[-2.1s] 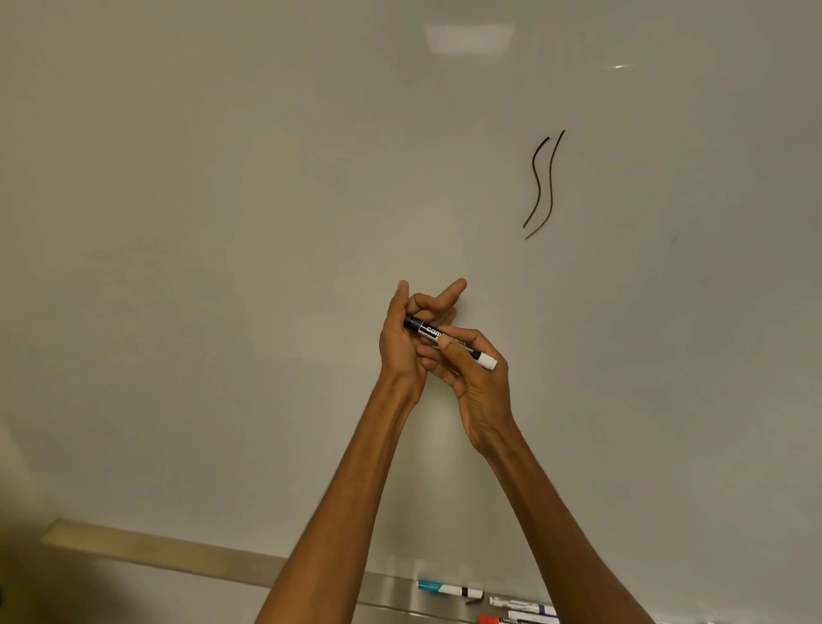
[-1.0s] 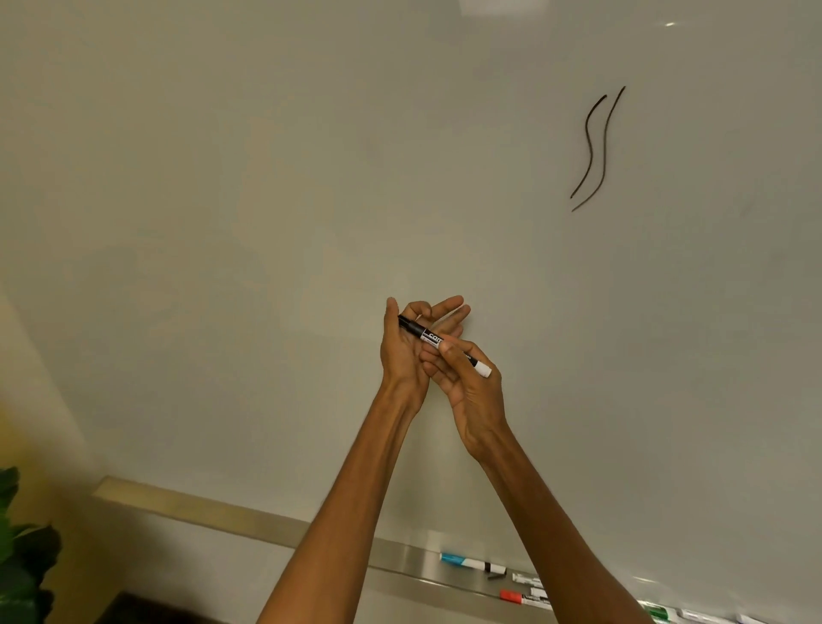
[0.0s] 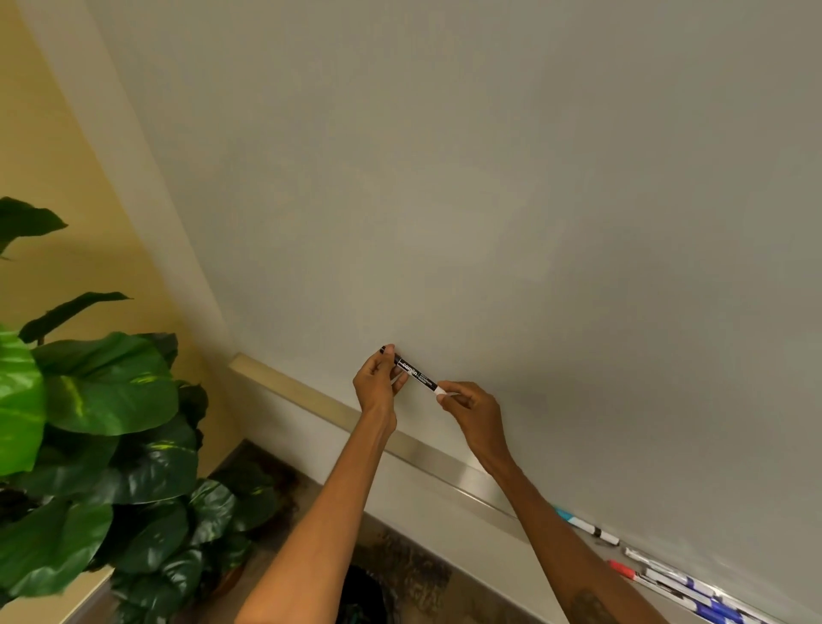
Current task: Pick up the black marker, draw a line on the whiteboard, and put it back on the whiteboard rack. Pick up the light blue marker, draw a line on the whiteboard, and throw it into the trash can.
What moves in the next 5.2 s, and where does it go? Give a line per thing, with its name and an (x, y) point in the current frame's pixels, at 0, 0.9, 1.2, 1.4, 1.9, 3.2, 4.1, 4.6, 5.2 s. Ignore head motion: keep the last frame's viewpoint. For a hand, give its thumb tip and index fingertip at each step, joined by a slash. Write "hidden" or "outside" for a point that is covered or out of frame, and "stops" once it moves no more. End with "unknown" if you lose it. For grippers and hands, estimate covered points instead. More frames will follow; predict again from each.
black marker: (416, 373) (374, 432) (366, 435) (364, 435) (365, 437) (365, 437) (365, 437) (365, 437) hidden
light blue marker: (587, 526) (587, 526) (587, 526) (587, 526) (587, 526) (596, 525) (708, 440) (805, 366) outside
black cap of light blue marker: hidden hidden hidden hidden hidden (629, 530) (721, 435) outside outside
left hand: (392, 353)/(396, 353) (342, 437)/(342, 437) (330, 448)/(336, 445) (333, 453)/(338, 450) (429, 468)/(434, 465) (560, 519)/(554, 514) (717, 424)/(735, 425) outside outside
right hand: (439, 400)/(439, 389) (393, 445)/(390, 444) (385, 444)/(380, 446) (386, 444)/(384, 440) (470, 469)/(468, 463) (618, 529)/(638, 529) (713, 448)/(712, 425) outside/(813, 367) outside

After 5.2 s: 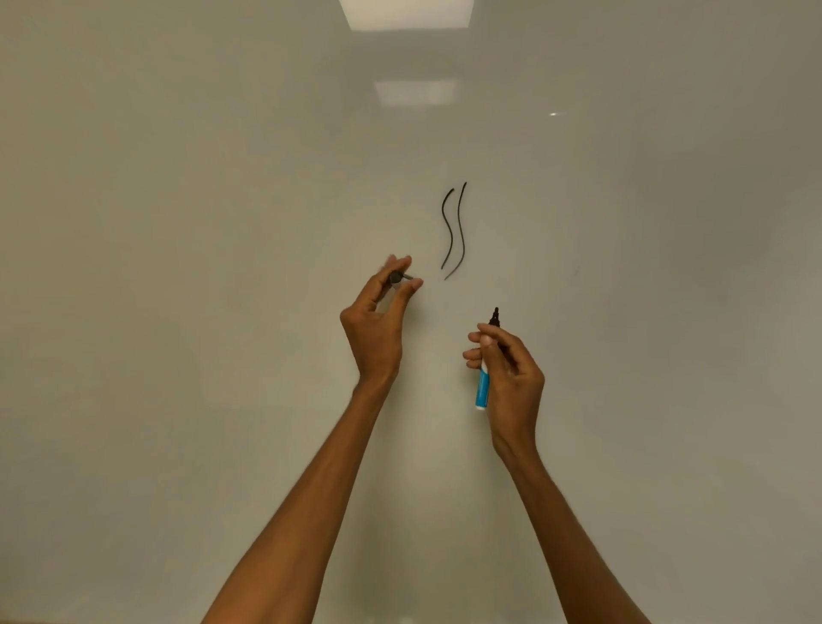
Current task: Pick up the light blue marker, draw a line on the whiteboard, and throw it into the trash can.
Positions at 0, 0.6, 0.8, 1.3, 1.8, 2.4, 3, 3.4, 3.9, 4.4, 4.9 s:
light blue marker: (488, 360) (541, 314) (529, 304) (511, 264) (505, 245) (488, 282) (507, 263) (510, 320) (436, 357) (368, 390) (314, 426)
black cap of light blue marker: (398, 277) (407, 254) (411, 259) (405, 259) (400, 256) (401, 257) (401, 257) (398, 259) (354, 305) (325, 367) (278, 411)
left hand: (415, 283)/(401, 261) (414, 256)/(401, 235) (417, 260)/(406, 240) (415, 259)/(406, 248) (410, 257)/(398, 242) (409, 255)/(388, 232) (412, 257)/(395, 234) (411, 261)/(403, 245) (342, 303)/(344, 292) (306, 360)/(323, 351) (265, 404)/(276, 392)
right hand: (493, 339)/(484, 323) (521, 299)/(516, 280) (520, 280)/(504, 269) (493, 248)/(494, 235) (486, 231)/(497, 215) (470, 272)/(485, 256) (497, 259)/(508, 240) (490, 310)/(492, 296) (434, 353)/(419, 344) (363, 389)/(358, 378) (312, 426)/(314, 415)

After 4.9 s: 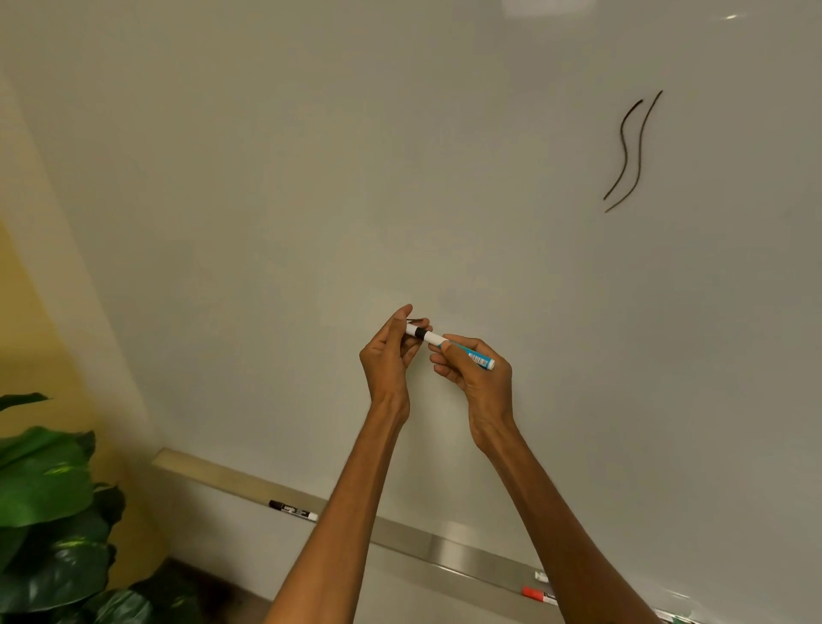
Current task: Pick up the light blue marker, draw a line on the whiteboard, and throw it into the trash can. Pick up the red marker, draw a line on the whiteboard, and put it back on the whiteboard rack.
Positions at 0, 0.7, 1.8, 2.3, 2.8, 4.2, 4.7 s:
light blue marker: (451, 347) (380, 390) outside outside outside stops
black cap of light blue marker: (415, 329) (327, 374) hidden hidden hidden hidden hidden
left hand: (403, 321)/(413, 312) (314, 368)/(325, 359) (229, 595)/(232, 596) outside outside (528, 582)/(525, 579) (526, 588)/(519, 581)
right hand: (447, 347)/(448, 337) (346, 390)/(348, 381) outside outside outside outside outside/(592, 618)

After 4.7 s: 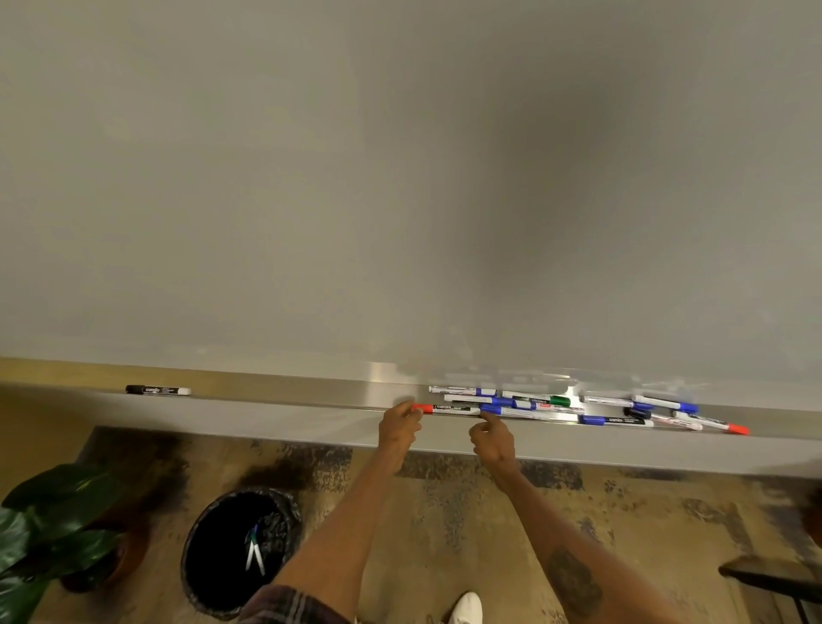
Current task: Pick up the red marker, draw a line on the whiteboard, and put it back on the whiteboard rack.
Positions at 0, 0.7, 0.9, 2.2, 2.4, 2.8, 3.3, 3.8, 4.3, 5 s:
red marker: (446, 410) (439, 395) (436, 384) (409, 146) (440, 50) outside outside outside hidden hidden
red marker cap: (423, 408) (415, 390) (413, 377) outside outside hidden outside outside outside outside
left hand: (418, 410)/(413, 402) (408, 390)/(408, 385) (405, 370)/(409, 368) outside outside unknown
right hand: (475, 431)/(481, 416) (476, 404)/(470, 413) (477, 392)/(476, 399) (408, 130)/(375, 119) (437, 3)/outside outside outside unknown

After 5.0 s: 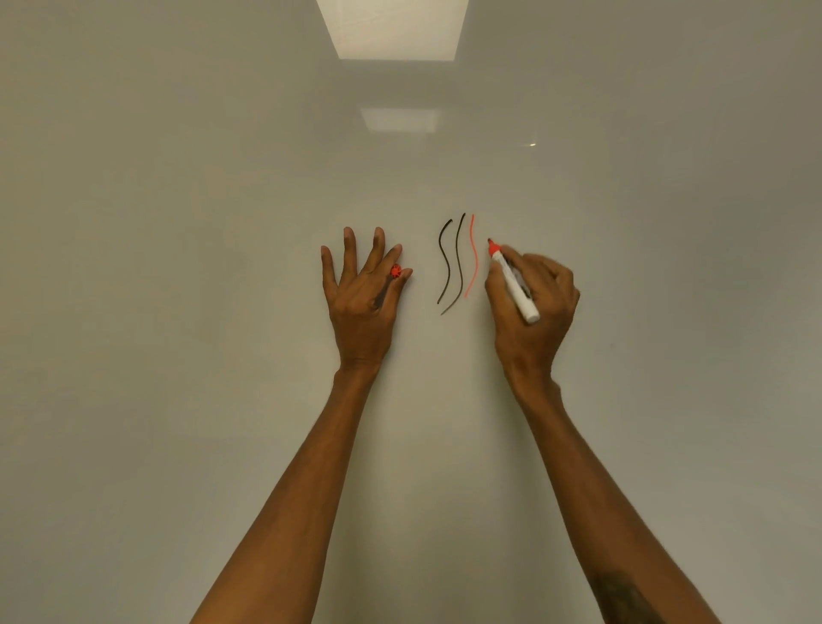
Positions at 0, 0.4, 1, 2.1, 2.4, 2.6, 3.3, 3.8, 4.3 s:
red marker: (514, 282) (509, 312) (460, 371) (329, 448) (301, 473) (271, 499) outside outside outside
red marker cap: (396, 272) (395, 271) (356, 300) (285, 434) (258, 461) (226, 490) hidden hidden hidden
left hand: (402, 270)/(390, 245) (401, 271)/(389, 246) (366, 306)/(356, 283) (269, 426)/(283, 416) (241, 457)/(255, 446) (206, 487)/(221, 474) outside outside outside
right hand: (497, 262)/(506, 248) (491, 306)/(501, 290) (442, 361)/(436, 348) (312, 453)/(314, 441) (278, 481)/(280, 467) (241, 510)/(243, 497) outside outside outside

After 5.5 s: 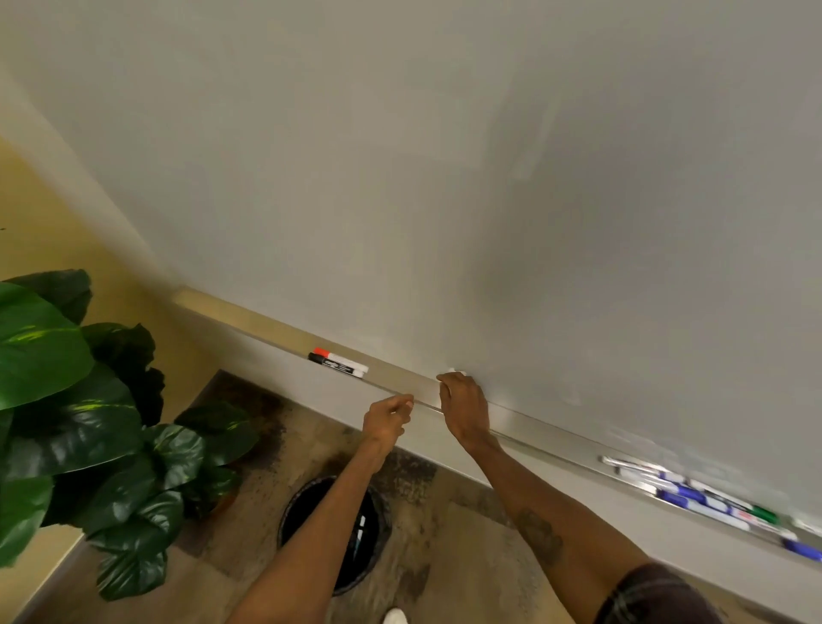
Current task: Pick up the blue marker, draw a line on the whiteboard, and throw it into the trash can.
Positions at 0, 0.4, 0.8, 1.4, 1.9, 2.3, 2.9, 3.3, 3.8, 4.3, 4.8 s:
blue marker: (640, 470) (640, 470) (640, 470) (648, 472) (699, 468) (698, 419) (752, 305) outside outside hidden hidden
blue marker cap: hidden hidden hidden (685, 481) (736, 463) (708, 410) (779, 287) outside hidden hidden hidden
left hand: (411, 403)/(410, 397) (532, 433)/(531, 428) (618, 466)/(617, 461) (637, 476)/(632, 473) (644, 468)/(652, 471) (691, 405)/(699, 402) (776, 284)/(803, 274) outside unknown
right hand: (447, 385)/(441, 378) (575, 433)/(566, 419) (688, 494)/(683, 478) (680, 492)/(673, 493) (710, 460)/(742, 452) (711, 430)/(725, 412) (775, 314)/(772, 275) outside unknown

